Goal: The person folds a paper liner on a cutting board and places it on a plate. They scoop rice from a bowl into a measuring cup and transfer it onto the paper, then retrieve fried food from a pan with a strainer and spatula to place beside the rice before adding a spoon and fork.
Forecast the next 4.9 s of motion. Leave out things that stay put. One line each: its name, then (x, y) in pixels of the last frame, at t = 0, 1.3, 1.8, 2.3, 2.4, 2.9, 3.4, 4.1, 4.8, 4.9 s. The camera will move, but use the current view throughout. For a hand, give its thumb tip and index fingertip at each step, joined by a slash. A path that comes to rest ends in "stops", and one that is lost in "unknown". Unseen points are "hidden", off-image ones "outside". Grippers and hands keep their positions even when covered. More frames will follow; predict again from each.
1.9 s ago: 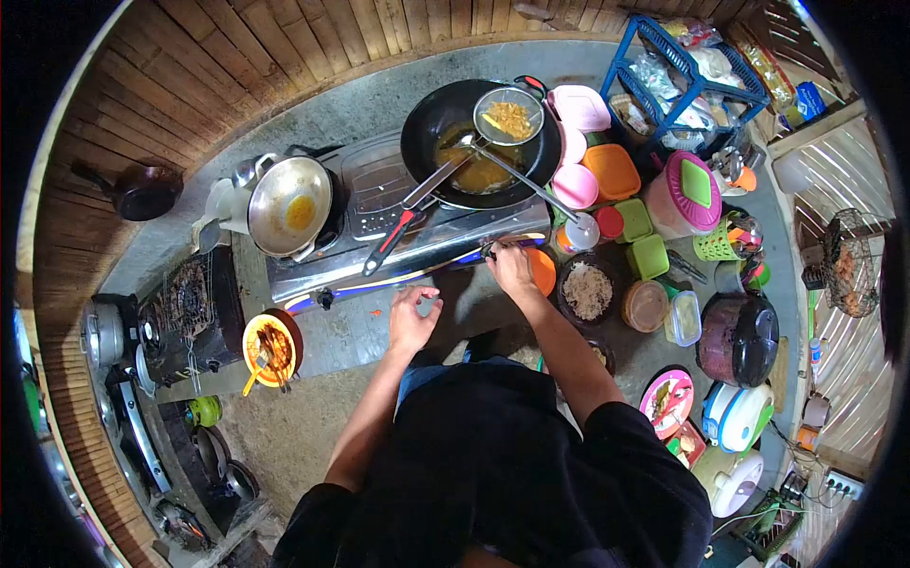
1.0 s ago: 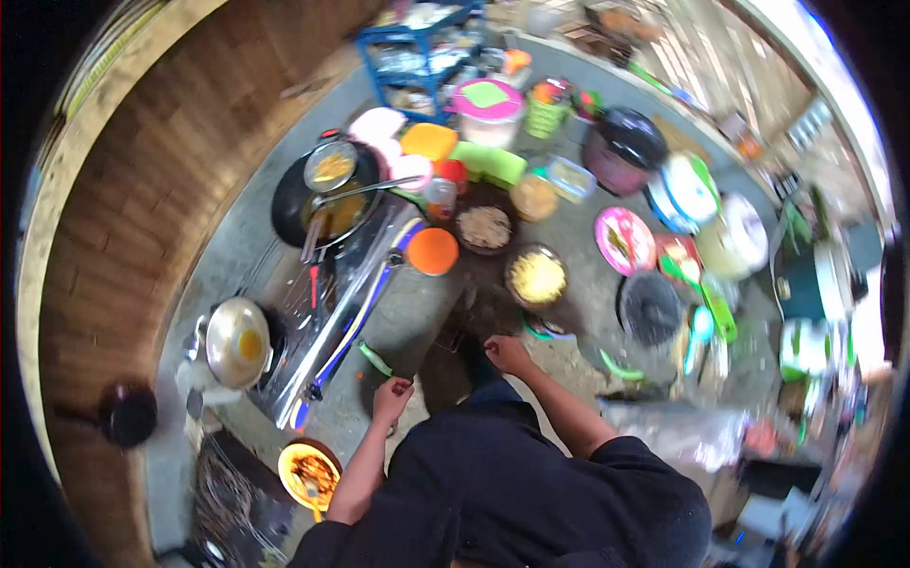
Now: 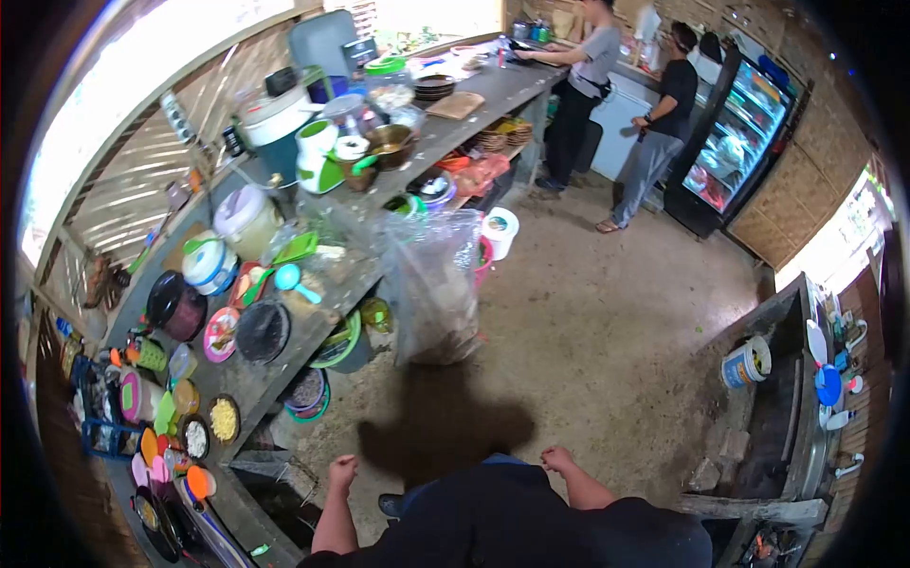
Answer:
brown wooden plate: (434, 81) (434, 81) (434, 81) (434, 81) (434, 81) (434, 81) (434, 83) (480, 85) stops
left hand: (355, 460)/(354, 457) (498, 248)/(494, 250) (494, 192)/(490, 192) (457, 111)/(454, 111) (451, 101)/(448, 103) (427, 86)/(417, 93) (431, 91)/(418, 92) (479, 90)/(466, 91) stops
right hand: (541, 453)/(539, 452) (598, 285)/(596, 287) (562, 190)/(560, 190) (483, 104)/(480, 105) (476, 98)/(473, 100) (449, 83)/(453, 83) (448, 83)/(453, 79) (494, 84)/(494, 81) stops

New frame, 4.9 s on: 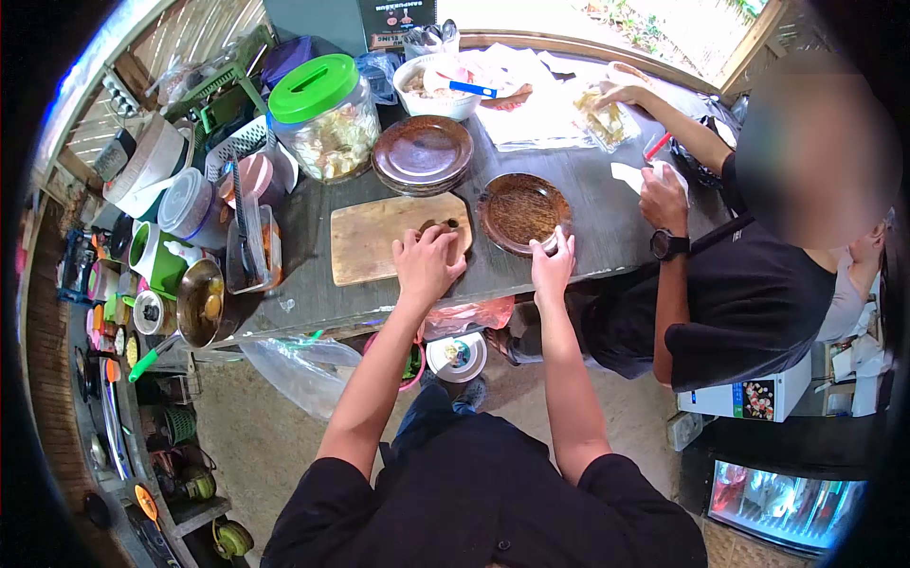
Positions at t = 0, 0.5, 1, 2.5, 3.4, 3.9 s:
brown paper liner: hidden hidden hidden hidden (508, 113) (471, 180)
left hand: (460, 256)/(453, 233) (466, 188)/(464, 168) (503, 134)/(500, 115) (494, 121)/(486, 101) (512, 126)/(488, 115) (447, 207)/(453, 178)
right hand: (532, 239)/(558, 225) (501, 170)/(506, 159) (507, 102)/(515, 89) (482, 100)/(482, 92) (529, 131)/(529, 126) (480, 223)/(476, 216)

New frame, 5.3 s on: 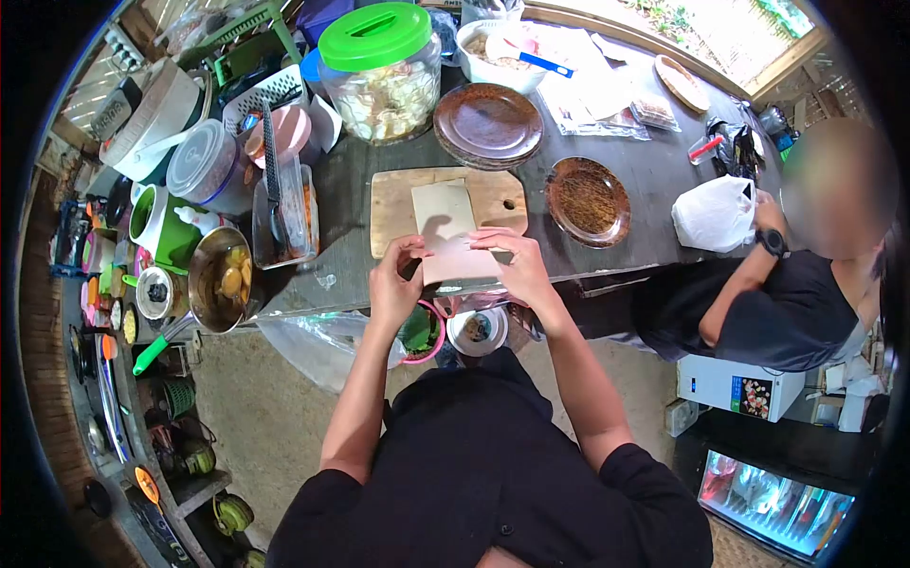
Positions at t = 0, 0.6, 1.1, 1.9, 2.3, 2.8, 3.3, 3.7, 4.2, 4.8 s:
brown paper liner: (451, 231) (443, 216) (441, 221) (446, 212) (447, 213) (449, 214) (451, 218) (469, 225) (455, 213) (459, 216)
left hand: (428, 258)/(418, 236) (432, 235)/(409, 215) (446, 261)/(441, 222) (447, 242)/(450, 219) (447, 241)/(449, 219) (446, 250)/(448, 218) (437, 249)/(451, 218) (443, 251)/(465, 221) (433, 239)/(412, 206) (437, 255)/(421, 235)
right hand: (480, 253)/(474, 238) (468, 225)/(474, 207) (468, 231)/(467, 221) (466, 272)/(462, 241) (466, 270)/(463, 244) (480, 268)/(475, 244) (486, 252)/(490, 236) (511, 222)/(504, 224) (490, 234)/(492, 226) (497, 232)/(495, 231)

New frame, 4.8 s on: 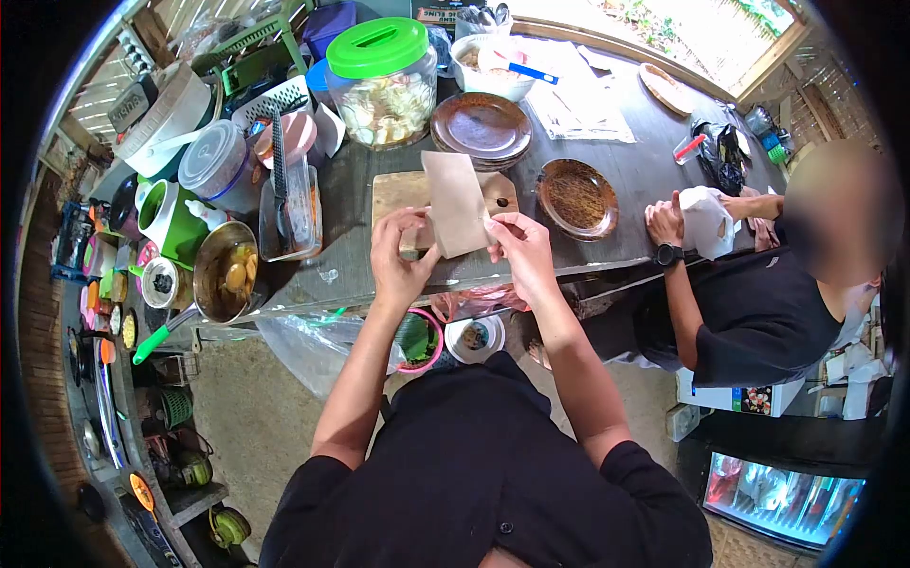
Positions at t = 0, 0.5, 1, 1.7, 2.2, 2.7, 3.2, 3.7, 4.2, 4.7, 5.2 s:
brown paper liner: (455, 204) (454, 220) (464, 199) (442, 221) stops
left hand: (435, 241)/(420, 221) (447, 244)/(443, 226) (451, 219)/(426, 177) (425, 216)/(418, 202) (426, 214)/(423, 209) (427, 211)/(420, 208) (425, 208)/(419, 202) (422, 209)/(405, 186) (423, 210)/(414, 193) (421, 223)/(424, 210) (423, 233)/(425, 209)
right hand: (491, 219)/(488, 220) (493, 216)/(489, 217) (504, 201)/(508, 177) (457, 208)/(455, 206) (452, 210)/(450, 206) (453, 209)/(451, 204) (453, 205)/(451, 196) (443, 230)/(435, 206) (464, 217)/(463, 191) (447, 218)/(441, 213) (465, 239)/(467, 214)

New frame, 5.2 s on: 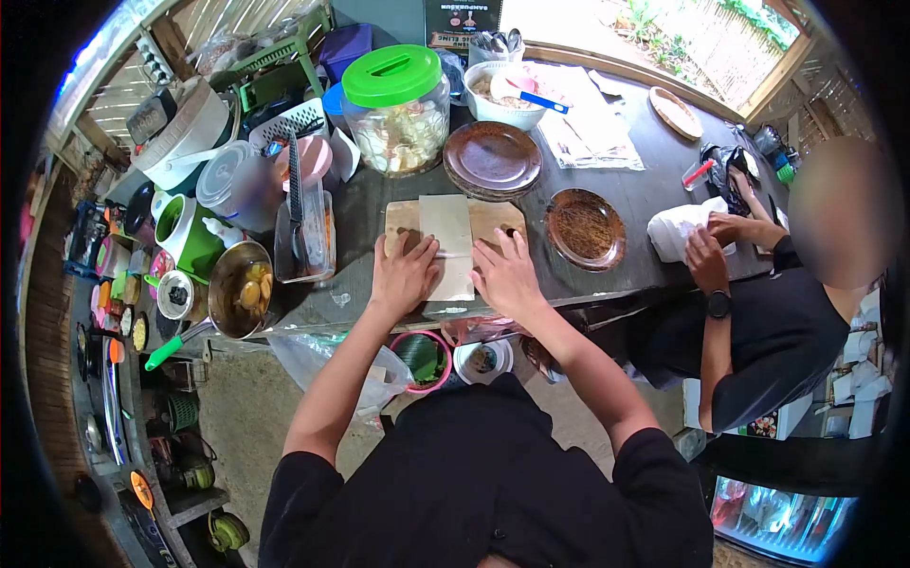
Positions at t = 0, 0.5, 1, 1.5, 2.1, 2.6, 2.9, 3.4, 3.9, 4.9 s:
brown paper liner: (446, 248) (446, 248) (473, 248) (576, 220) (571, 234) (579, 232) stops
pink measuring cup: (518, 80) (518, 80) (518, 80) (518, 80) (518, 80) (518, 80) (518, 80) (521, 79) (511, 61) (467, 73)
white rice paddle with blue handle: (529, 97) (529, 97) (529, 97) (529, 97) (529, 97) (529, 97) (529, 97) (531, 103) (528, 93) (524, 73)
left hand: (433, 262)/(436, 239) (435, 250)/(433, 244) (461, 251)/(461, 245) (572, 219)/(576, 210) (569, 227)/(564, 217) (577, 208)/(575, 188) (553, 120)/(551, 95) (557, 122)/(535, 96) (549, 70)/(542, 93) (483, 87)/(480, 94)
right hand: (474, 269)/(476, 245) (463, 253)/(460, 249) (502, 245)/(504, 238) (600, 225)/(603, 219) (591, 232)/(589, 223) (601, 210)/(598, 193) (578, 113)/(578, 100) (548, 83)/(551, 84) (551, 70)/(542, 85) (548, 78)/(535, 70)

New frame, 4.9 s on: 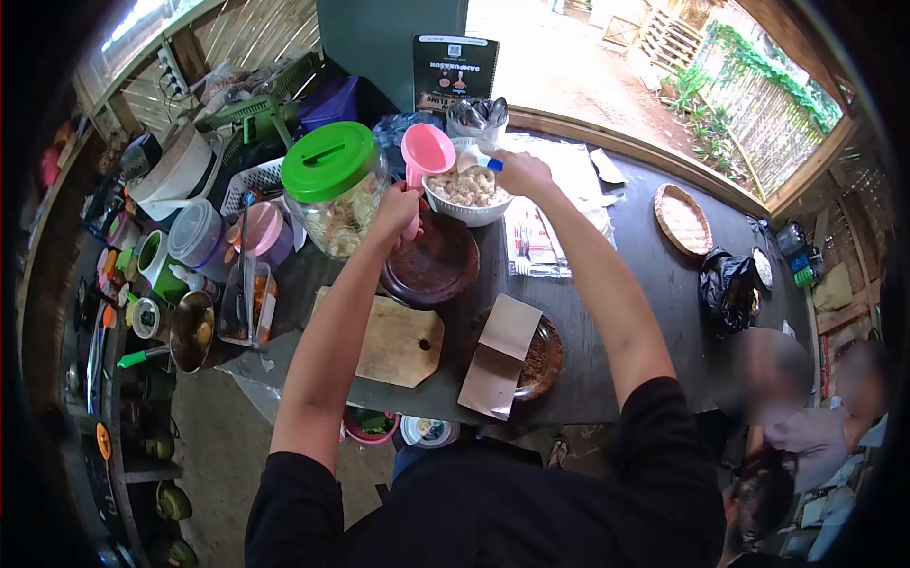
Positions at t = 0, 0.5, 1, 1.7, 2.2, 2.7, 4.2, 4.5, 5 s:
pink measuring cup: (425, 153) (427, 160) (427, 159) (458, 155) (453, 152) (442, 157) (450, 160) (454, 164) (455, 166)
white rice paddle with blue handle: (483, 160) (496, 164) (488, 192) (498, 140) (491, 132) (501, 164) (493, 152) (498, 145) (503, 151)
left hand: (421, 181)/(422, 186) (431, 186)/(423, 188) (424, 185)/(424, 187) (451, 171)/(453, 179) (445, 170)/(446, 181) (433, 177)/(438, 189) (445, 177)/(444, 191) (449, 186)/(449, 200) (450, 187)/(450, 201)
right hand: (504, 171)/(495, 157) (515, 168)/(514, 171) (502, 190)/(509, 200) (519, 154)/(513, 136) (527, 156)/(513, 132) (519, 176)/(521, 177) (518, 161)/(513, 151) (523, 154)/(516, 141) (525, 158)/(520, 147)

